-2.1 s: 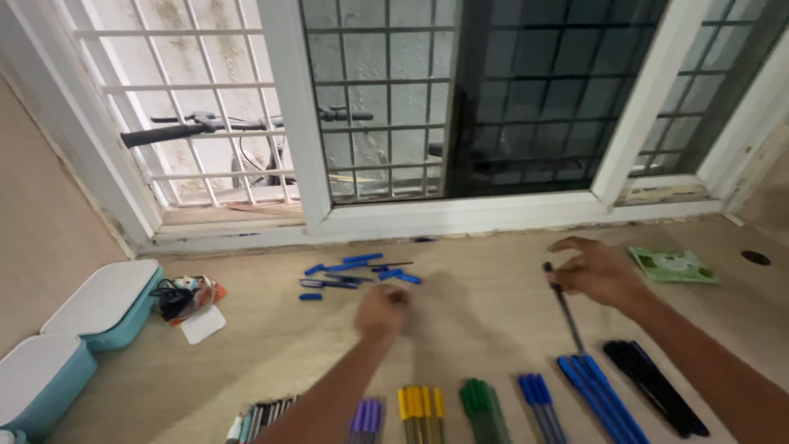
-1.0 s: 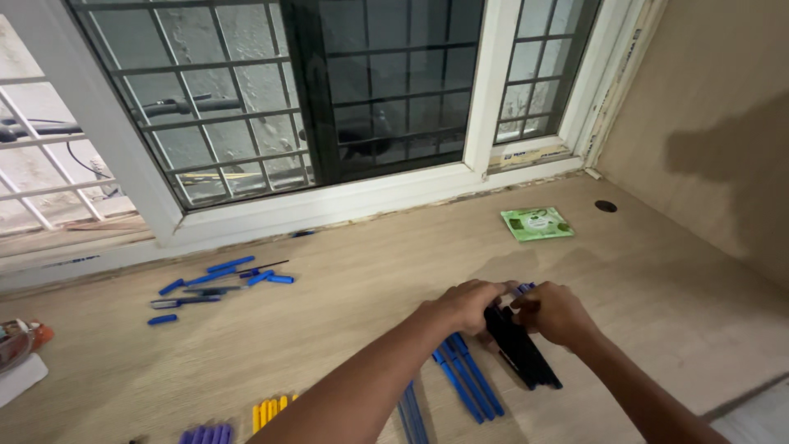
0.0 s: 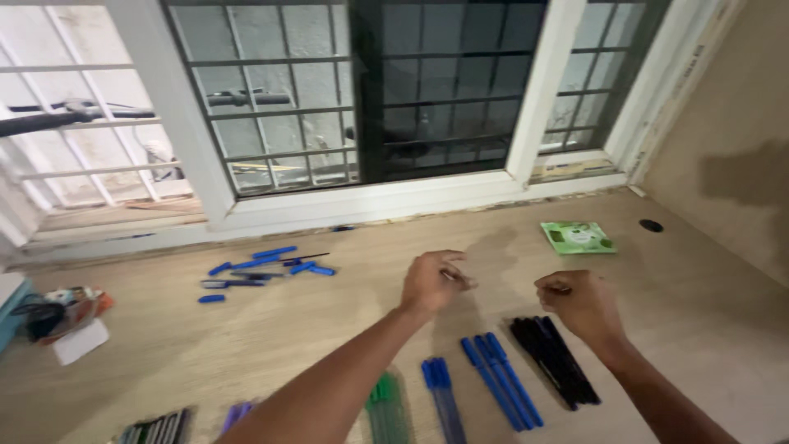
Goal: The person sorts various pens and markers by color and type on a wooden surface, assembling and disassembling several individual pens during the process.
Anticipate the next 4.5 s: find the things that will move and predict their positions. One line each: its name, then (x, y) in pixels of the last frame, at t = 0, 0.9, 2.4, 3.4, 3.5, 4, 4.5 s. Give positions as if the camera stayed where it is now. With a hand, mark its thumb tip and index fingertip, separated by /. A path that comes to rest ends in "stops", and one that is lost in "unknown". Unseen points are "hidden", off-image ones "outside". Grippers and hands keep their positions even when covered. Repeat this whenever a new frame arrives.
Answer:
light blue pen cap: (323, 271) (323, 271) (309, 273) (304, 275) stops
left hand: (474, 284)/(465, 257) (210, 298)/(199, 292) (235, 287)/(227, 268) (225, 279)/(225, 266) (234, 281)/(230, 261) (180, 281)/(178, 273) (185, 283)/(179, 271)
right hand: (543, 293)/(539, 286) (341, 302)/(336, 304) (327, 275)/(316, 266) (315, 276)/(315, 270) (310, 277)/(311, 271) (307, 271)/(309, 266) (261, 265)/(252, 259)

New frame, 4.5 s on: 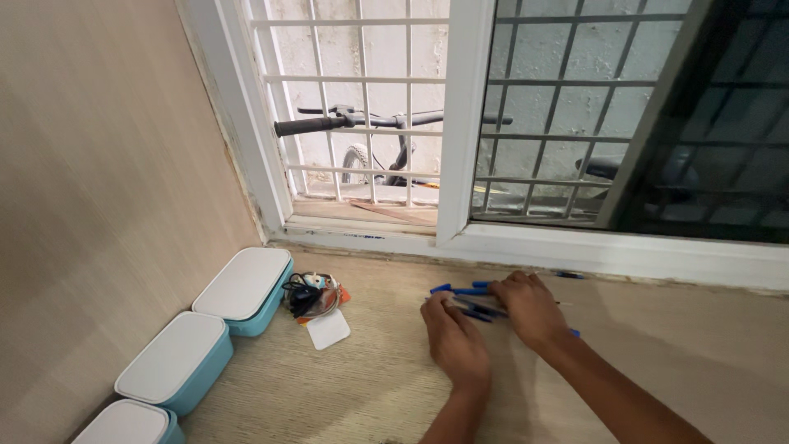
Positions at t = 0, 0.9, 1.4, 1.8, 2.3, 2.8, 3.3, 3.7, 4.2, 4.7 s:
thin pen refill: (525, 297) (516, 296) (520, 301) (543, 300) (592, 270) (666, 295) (621, 348) (614, 353) (572, 348) hidden
clear pen barrel with blue ends: hidden (480, 325) (481, 321) (477, 307) (512, 311) (537, 336) (540, 343) stops
left hand: (451, 306)/(445, 291) (467, 297)/(478, 315) (477, 300)/(485, 307) (481, 300)/(491, 310) (513, 310)/(508, 306) (545, 337)/(532, 326) (540, 350)/(541, 344) (533, 347)/(537, 341) (539, 357)/(546, 345) (533, 348)/(534, 335)
right hand: (504, 299)/(493, 289) (531, 309)/(528, 304) (552, 301)/(543, 284) (581, 316)/(563, 289) (629, 296)/(603, 275) (677, 304)/(652, 298) (618, 352)/(594, 345) (617, 360)/(594, 352) (572, 367)/(575, 337) (597, 377)/(605, 365)

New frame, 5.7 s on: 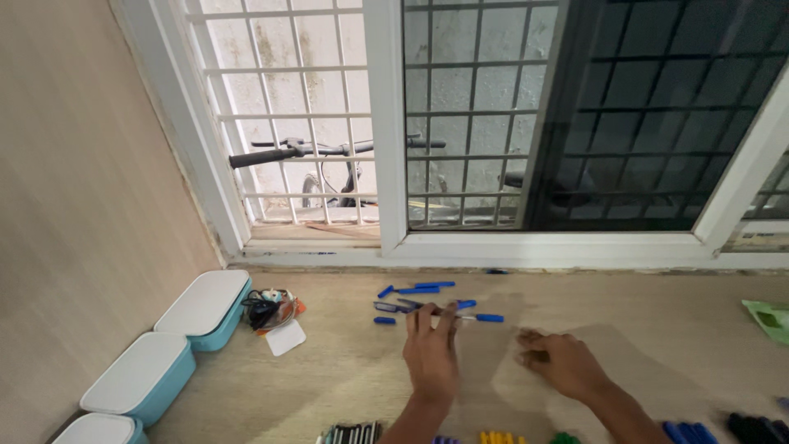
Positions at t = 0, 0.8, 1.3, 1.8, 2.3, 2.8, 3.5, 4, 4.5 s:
clear pen barrel with blue ends: (459, 317) (393, 298) (405, 299) (411, 299) (419, 304) (425, 306) (427, 309) (428, 313) (432, 317)
left hand: (454, 325)/(454, 304) (392, 309)/(392, 297) (400, 312)/(402, 298) (405, 314)/(407, 300) (407, 318)/(415, 303) (412, 319)/(419, 306) (413, 321)/(421, 310) (417, 323)/(426, 313) (418, 327)/(426, 315)
right hand: (520, 360)/(520, 341) (508, 334)/(504, 328) (456, 291)/(450, 286) (457, 291)/(445, 284) (443, 303)/(447, 275) (440, 303)/(454, 268) (442, 308)/(443, 290) (444, 304)/(441, 310) (446, 313)/(441, 326)

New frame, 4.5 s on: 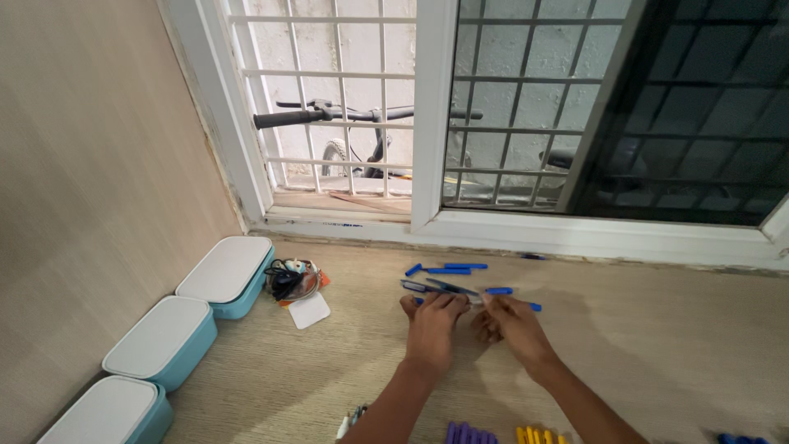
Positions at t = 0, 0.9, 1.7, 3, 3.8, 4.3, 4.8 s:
clear pen barrel with blue ends: (472, 305) (473, 309) (475, 310) (357, 282) (359, 269) (431, 292) (464, 306)
clear pen cap with blue clip: (413, 286) (413, 286) (413, 286) (413, 286) (422, 275) (467, 275) (498, 291)
left hand: (455, 314)/(465, 302) (460, 317)/(467, 310) (459, 320)/(466, 308) (352, 273)/(362, 278) (359, 265)/(373, 267) (432, 292)/(432, 290) (465, 308)/(467, 303)
right hand: (486, 301)/(479, 314) (493, 304)/(486, 311) (489, 306)/(487, 312) (437, 301)/(440, 307) (428, 271)/(423, 267) (475, 275)/(466, 266) (506, 293)/(496, 283)

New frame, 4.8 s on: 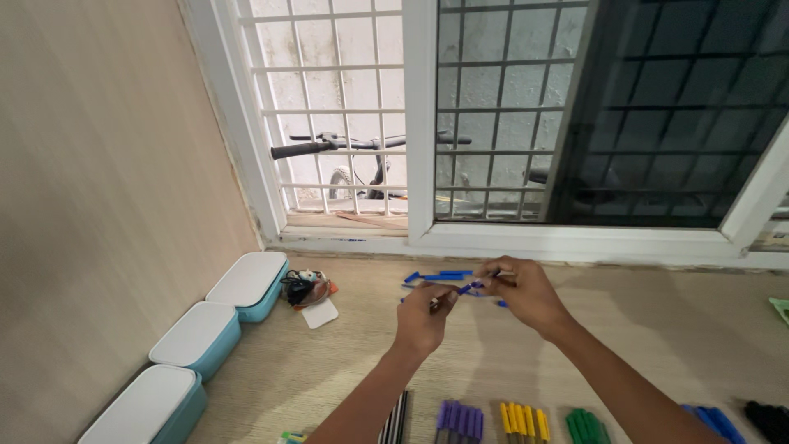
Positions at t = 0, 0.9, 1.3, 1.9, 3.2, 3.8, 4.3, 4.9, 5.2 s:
clear pen barrel with blue ends: (454, 295) (581, 246) (727, 317) outside outside outside hidden hidden hidden
clear pen cap with blue clip: (482, 282) (596, 228) (744, 275) hidden hidden hidden hidden hidden hidden
left hand: (455, 296)/(456, 292) (580, 240)/(579, 240) (750, 279)/(749, 264) outside outside outside (750, 321)/(719, 307) (497, 267)/(494, 263) (419, 285)/(420, 281)
right hand: (487, 282)/(480, 275) (595, 233)/(592, 211) (758, 284)/(764, 259) outside outside outside outside (637, 334)/(635, 324) (558, 337)/(559, 332)

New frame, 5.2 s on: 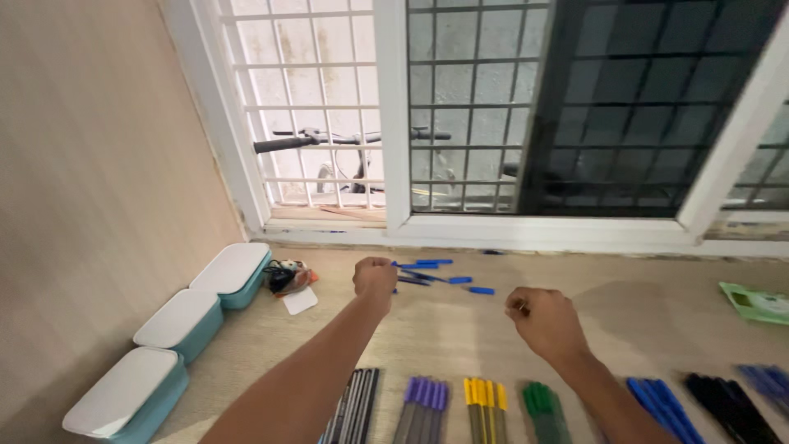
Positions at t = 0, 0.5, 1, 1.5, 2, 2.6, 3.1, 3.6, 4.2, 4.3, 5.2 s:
dark blue pen cap: (392, 288) (392, 288) (389, 284) (385, 277) (386, 273) (380, 272) (381, 272) (387, 274) (433, 230) (457, 228) hidden
translucent blue pen: (413, 281) (413, 281) (413, 281) (413, 281) (413, 281) (413, 281) (410, 274) (409, 272) (453, 252) (474, 256) (658, 441)
left hand: (389, 267)/(390, 263) (380, 288)/(379, 275) (394, 286)/(386, 273) (378, 264)/(379, 275) (380, 267)/(379, 268) (374, 262)/(375, 268) (376, 267)/(379, 267) (383, 270)/(385, 268) (443, 230)/(439, 224) (466, 234)/(457, 225) (595, 403)/(620, 362)
right hand: (510, 309)/(511, 305) (454, 306)/(456, 302) (432, 287)/(430, 280) (434, 270)/(434, 266) (481, 271)/(481, 266) (445, 266)/(438, 258) (433, 276)/(422, 268) (432, 273)/(415, 265) (464, 270)/(457, 265) (483, 272)/(478, 268) (653, 411)/(656, 416)

